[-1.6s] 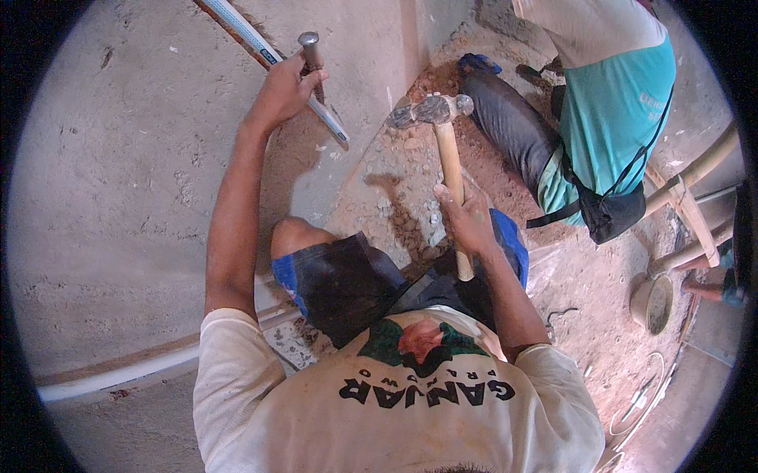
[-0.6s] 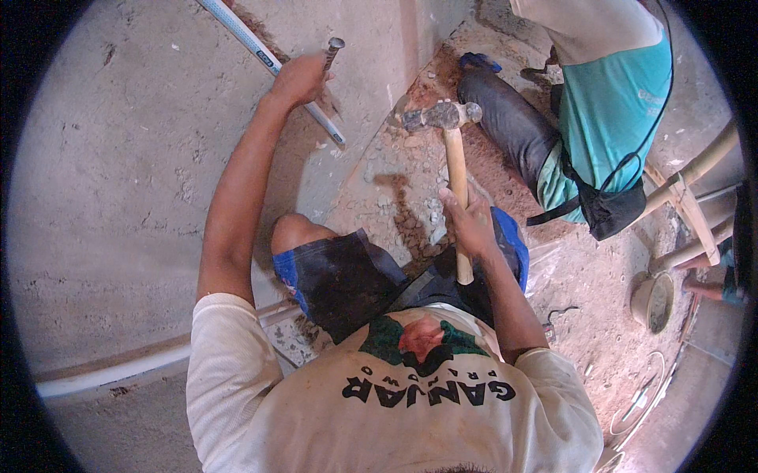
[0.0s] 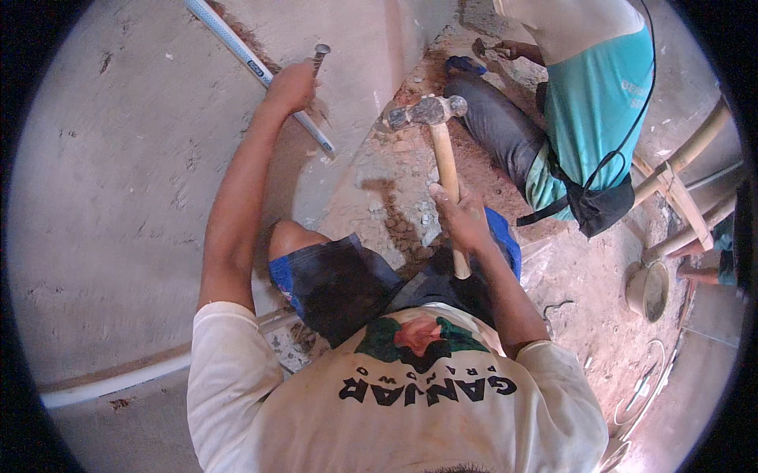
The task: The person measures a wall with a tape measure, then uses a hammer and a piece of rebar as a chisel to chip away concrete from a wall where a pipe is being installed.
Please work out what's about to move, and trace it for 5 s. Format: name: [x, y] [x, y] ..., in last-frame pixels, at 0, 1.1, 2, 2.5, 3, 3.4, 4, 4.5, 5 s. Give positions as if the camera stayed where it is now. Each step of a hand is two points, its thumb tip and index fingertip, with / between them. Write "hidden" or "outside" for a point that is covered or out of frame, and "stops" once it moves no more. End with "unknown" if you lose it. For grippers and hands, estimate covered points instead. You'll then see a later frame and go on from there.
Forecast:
ball-peen hammer with wooden handle: [443, 147] [461, 47] [371, 66] [369, 74] [395, 64] [443, 45] [432, 38] [437, 171] [442, 233]
steel rebar chisel: [315, 70] [311, 78] [318, 73] [317, 77] [318, 83] [313, 90] [316, 91] [357, 115] [351, 118]
left hand: [317, 83]/[309, 75] [315, 89]/[308, 83] [318, 89]/[312, 84] [317, 89]/[314, 81] [317, 90]/[313, 84] [313, 97]/[311, 90] [317, 97]/[313, 87] [339, 119]/[343, 109] [347, 126]/[350, 114]
right hand: [433, 188]/[438, 196] [443, 88]/[455, 91] [392, 107]/[402, 98] [388, 109]/[404, 89] [392, 109]/[409, 93] [406, 89]/[423, 79] [397, 103]/[409, 91] [433, 204]/[439, 203] [436, 248]/[441, 253]

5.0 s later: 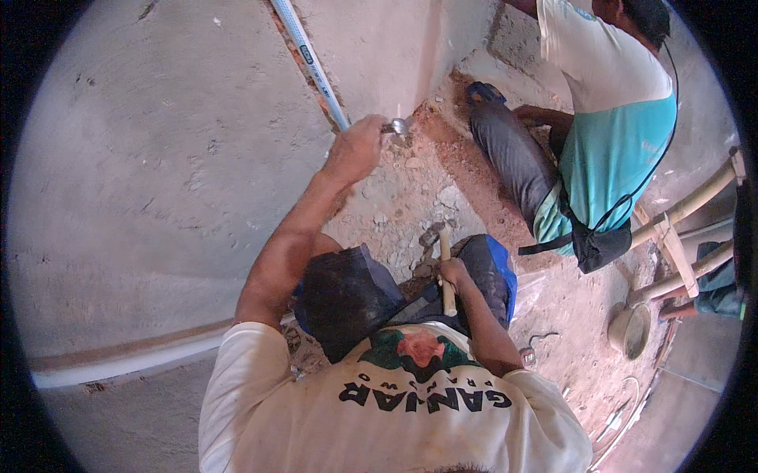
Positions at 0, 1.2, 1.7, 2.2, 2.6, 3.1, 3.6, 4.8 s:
steel rebar chisel: [384, 128] [417, 164] [441, 186] [436, 191] [439, 183] [445, 162] [413, 153] [380, 146]
left hand: [379, 136]/[383, 124] [398, 164]/[412, 156] [379, 149]/[375, 135] [387, 152]/[385, 142] [403, 160]/[400, 154] [430, 160]/[428, 169] [403, 142]/[413, 145] [374, 132]/[380, 137]
right hand: [435, 267]/[439, 273] [420, 167]/[417, 162] [456, 190]/[451, 190] [450, 197]/[448, 200] [458, 190]/[453, 186] [465, 175]/[459, 169] [430, 168]/[429, 155] [431, 257]/[444, 245]

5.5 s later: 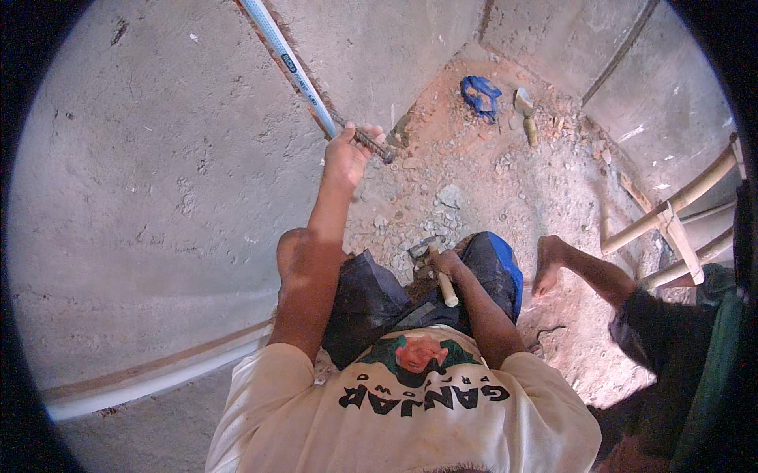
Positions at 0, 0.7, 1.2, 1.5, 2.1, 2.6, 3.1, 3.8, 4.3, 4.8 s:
ball-peen hammer with wooden handle: [437, 265] [464, 215] [569, 187] [453, 171] [443, 170] [439, 170] [440, 170] [499, 159] [436, 164] [433, 177]
steel rebar chisel: [365, 140] [363, 158] [365, 139] [368, 132] [359, 128] [364, 124] [355, 126] [355, 121] [352, 128] [354, 135]
left hand: [351, 124]/[359, 127] [360, 149]/[365, 149] [358, 131]/[358, 129] [354, 125]/[356, 123] [351, 123]/[351, 121] [346, 121]/[347, 115] [339, 121]/[342, 115] [339, 116]/[343, 110] [333, 119]/[342, 113] [340, 122]/[347, 120]
right hand: [428, 263]/[435, 262] [451, 236]/[453, 231] [526, 194]/[538, 178] [444, 193]/[459, 182] [437, 193]/[447, 186] [440, 193]/[449, 178] [432, 193]/[447, 178] [476, 191]/[484, 176] [429, 200]/[439, 178] [425, 211]/[432, 193]

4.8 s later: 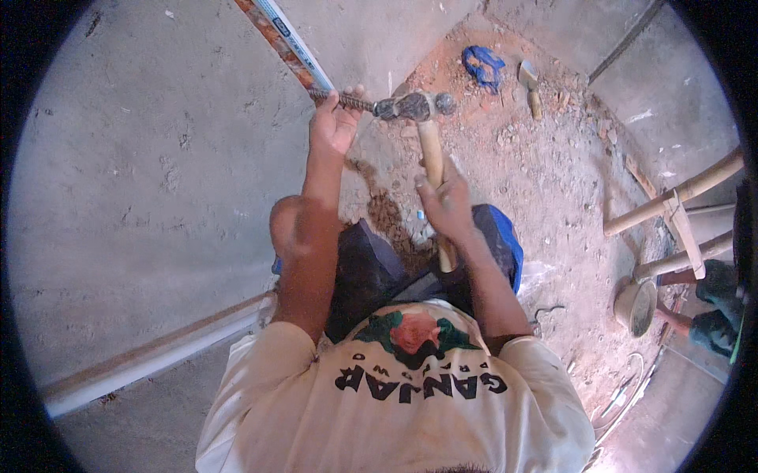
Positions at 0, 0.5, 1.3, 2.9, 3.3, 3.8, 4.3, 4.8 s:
ball-peen hammer with wooden handle: [429, 144] [487, 160] [596, 48] outside outside outside outside outside
steel rebar chisel: [347, 102] [384, 96] [341, 43] [335, 47] [333, 50] [332, 52] stops
left hand: [332, 89]/[340, 86] [370, 85]/[383, 82] [319, 55]/[324, 45] [318, 62]/[318, 46] [315, 63]/[316, 48] [311, 66]/[311, 49] stops
right hand: [421, 181]/[429, 162] [465, 199]/[469, 180] [507, 49]/[520, 43] [427, 24]/[437, 14] outside outside outside outside

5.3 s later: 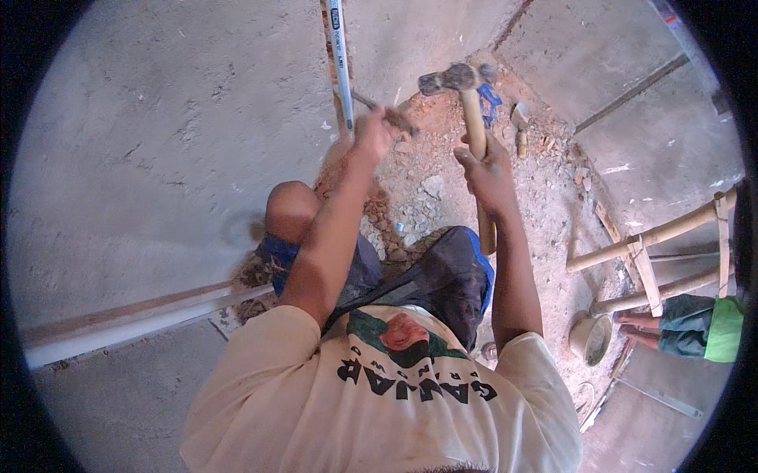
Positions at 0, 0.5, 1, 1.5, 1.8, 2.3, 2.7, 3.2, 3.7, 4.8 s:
ball-peen hammer with wooden handle: [473, 118] [494, 174] [489, 172] [605, 194] [453, 163] [437, 163] [522, 208] [545, 212] [456, 194] [531, 193]
steel rebar chisel: [385, 114] [391, 139] [374, 118] [373, 105] [372, 114] [369, 112] [370, 108] [363, 111] [390, 136] [381, 116]
left hand: [384, 107]/[391, 104] [393, 133]/[400, 134] [375, 110]/[376, 111] [370, 99]/[368, 97] [369, 105]/[365, 98] [360, 101]/[359, 95] [361, 101]/[361, 94] [356, 102]/[357, 96] [393, 128]/[397, 129] [376, 106]/[379, 106]
right hand: [460, 154]/[469, 142] [473, 203]/[480, 194] [467, 203]/[474, 194] [562, 173]/[564, 177] [438, 185]/[446, 177] [429, 181]/[441, 170] [451, 182]/[471, 173] [467, 185]/[472, 187] [443, 218]/[452, 209] [501, 205]/[513, 198]

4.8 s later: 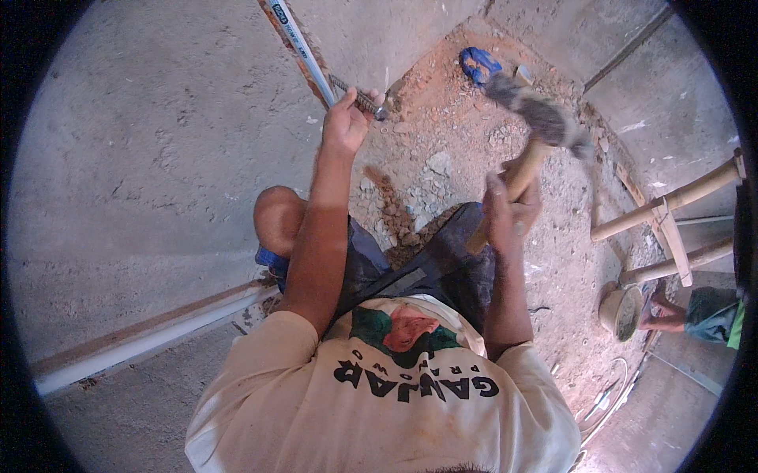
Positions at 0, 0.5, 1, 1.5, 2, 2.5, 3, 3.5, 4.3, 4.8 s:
ball-peen hammer with wooden handle: [529, 156] [431, 148] [419, 136] [428, 122] [496, 127] [479, 139] [523, 144] [435, 147] [520, 129] [482, 132]
steel rebar chisel: [359, 98] [363, 97] [352, 82] [360, 76] [363, 73] [366, 106] [363, 99] [369, 100] [370, 87] [366, 85]
left hand: [351, 89]/[355, 89] [352, 86]/[357, 84] [348, 76]/[352, 75] [347, 79]/[354, 76] [348, 72]/[355, 70] [362, 97]/[367, 98] [358, 92]/[363, 93] [359, 89]/[369, 88] [363, 80]/[369, 80] [358, 79]/[365, 77]
right hand: [496, 174]/[510, 165] [420, 172]/[427, 162] [416, 154]/[425, 143] [420, 139]/[434, 127] [457, 123]/[462, 121] [457, 167]/[463, 158] [494, 161]/[506, 156] [435, 158]/[441, 150] [490, 147]/[494, 147] [463, 151]/[468, 148]

